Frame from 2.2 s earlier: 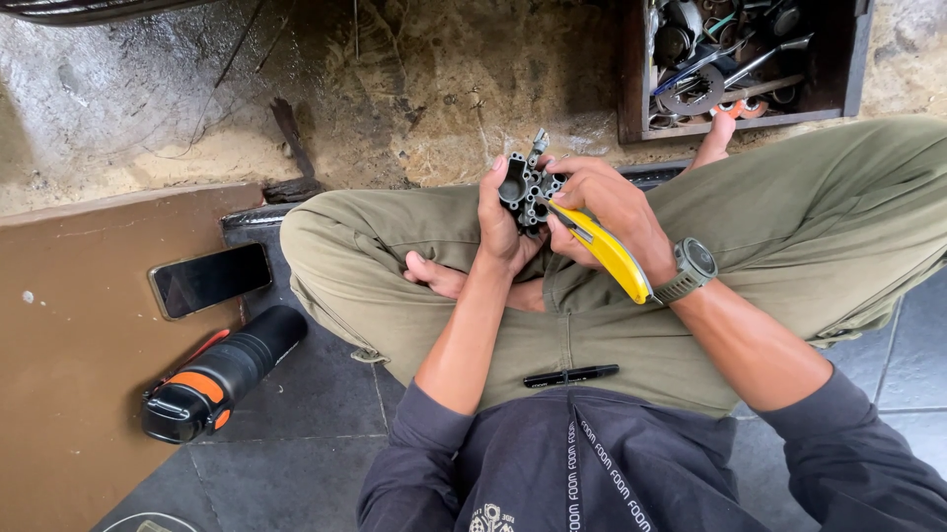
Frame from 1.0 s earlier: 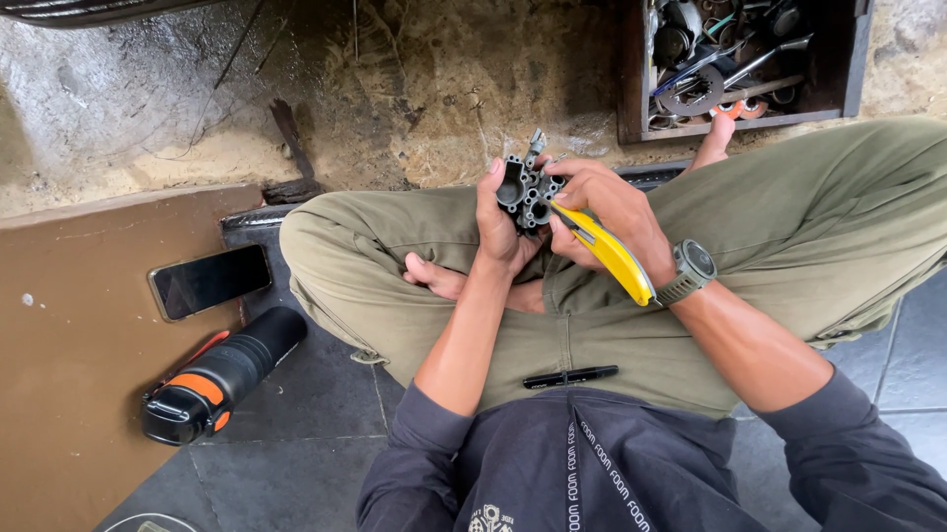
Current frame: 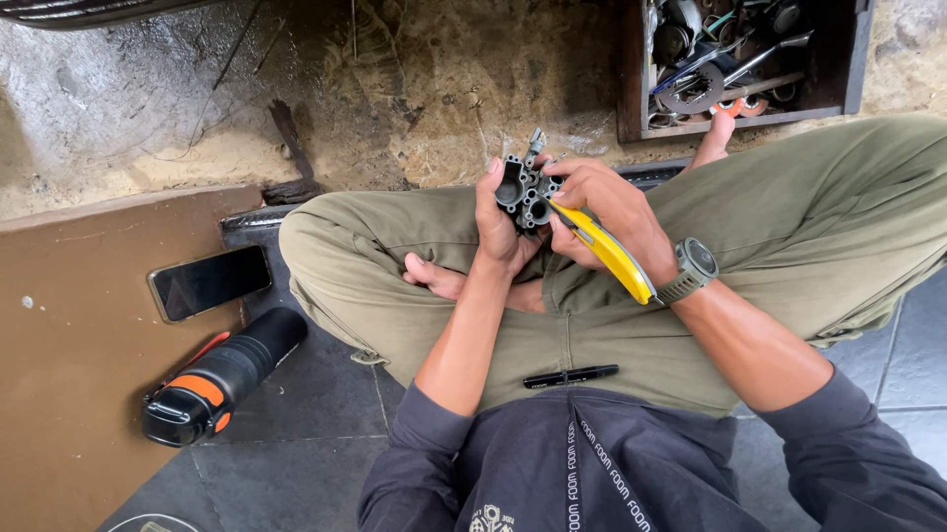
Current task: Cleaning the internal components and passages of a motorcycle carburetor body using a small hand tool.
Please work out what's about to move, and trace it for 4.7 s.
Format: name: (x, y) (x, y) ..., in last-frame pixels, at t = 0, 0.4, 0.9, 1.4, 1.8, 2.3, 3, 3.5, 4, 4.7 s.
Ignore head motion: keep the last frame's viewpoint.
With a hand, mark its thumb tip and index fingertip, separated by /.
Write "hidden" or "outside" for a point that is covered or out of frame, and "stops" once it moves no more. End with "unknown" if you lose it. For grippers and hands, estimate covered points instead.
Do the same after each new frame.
left hand: (488, 158)/(543, 152) (487, 160)/(540, 153) (487, 163)/(540, 155) (489, 160)/(543, 152) (487, 163)/(540, 155) (487, 163)/(539, 157) (498, 168)/(537, 150) (490, 169)/(538, 150) (488, 168)/(543, 148) (484, 179)/(530, 159)
right hand: (546, 220)/(557, 201) (548, 220)/(557, 203) (549, 220)/(556, 204) (550, 217)/(555, 203) (552, 215)/(556, 200) (551, 216)/(555, 201) (563, 203)/(577, 183) (557, 203)/(572, 186) stops

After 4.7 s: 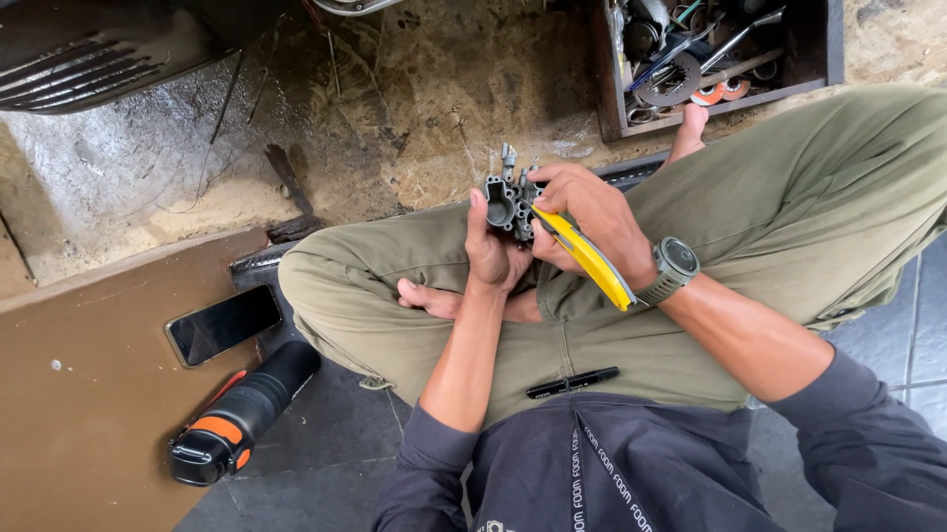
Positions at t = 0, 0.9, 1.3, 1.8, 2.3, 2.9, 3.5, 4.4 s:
yellow utility knife: (589, 256) (589, 260) (589, 260) (597, 256) (600, 255) (596, 246) (606, 221) (606, 213)
left hand: (468, 201)/(512, 176) (464, 198)/(510, 174) (462, 198)/(512, 178) (460, 195)/(514, 177) (455, 193)/(515, 173) (458, 194)/(515, 175) (457, 188)/(531, 172) (457, 186)/(533, 173)

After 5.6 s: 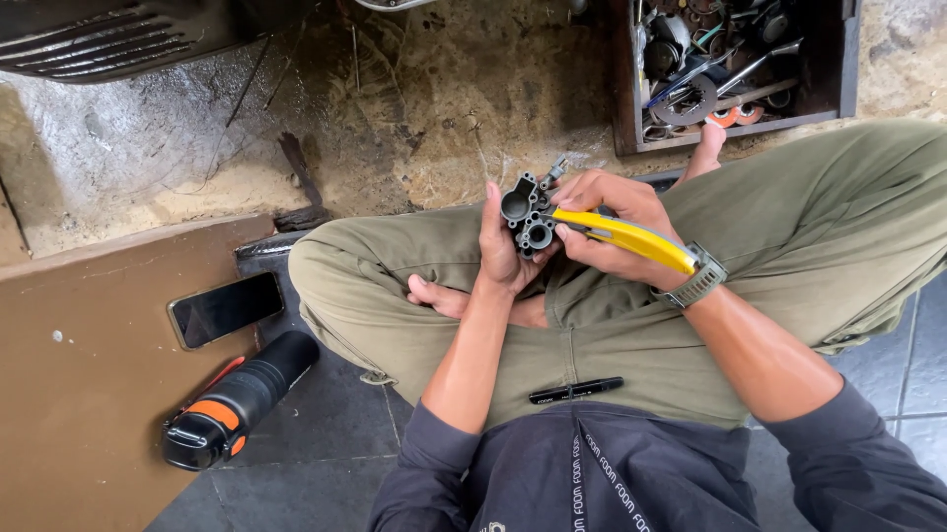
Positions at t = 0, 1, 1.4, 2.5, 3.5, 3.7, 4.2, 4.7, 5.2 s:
yellow utility knife: (627, 235) (620, 258) (618, 257) (617, 263) (610, 266) (609, 266) (610, 260) stops

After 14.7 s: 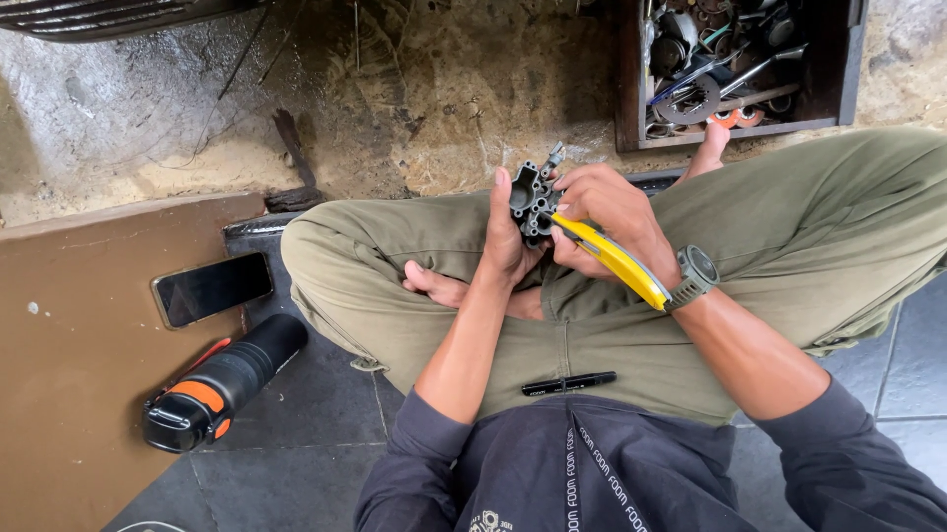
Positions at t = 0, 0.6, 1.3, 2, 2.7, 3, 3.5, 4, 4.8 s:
yellow utility knife: (616, 257) (613, 260) (616, 258) (618, 254) (617, 256) (618, 256) (618, 255) (624, 241) (637, 208)
right hand: (545, 228)/(562, 215) (545, 227)/(559, 212) (547, 225)/(561, 211) (550, 223)/(565, 209) (550, 222)/(565, 208) (550, 222)/(567, 206) (550, 222)/(565, 208) (555, 219)/(566, 205) (565, 212)/(569, 199)

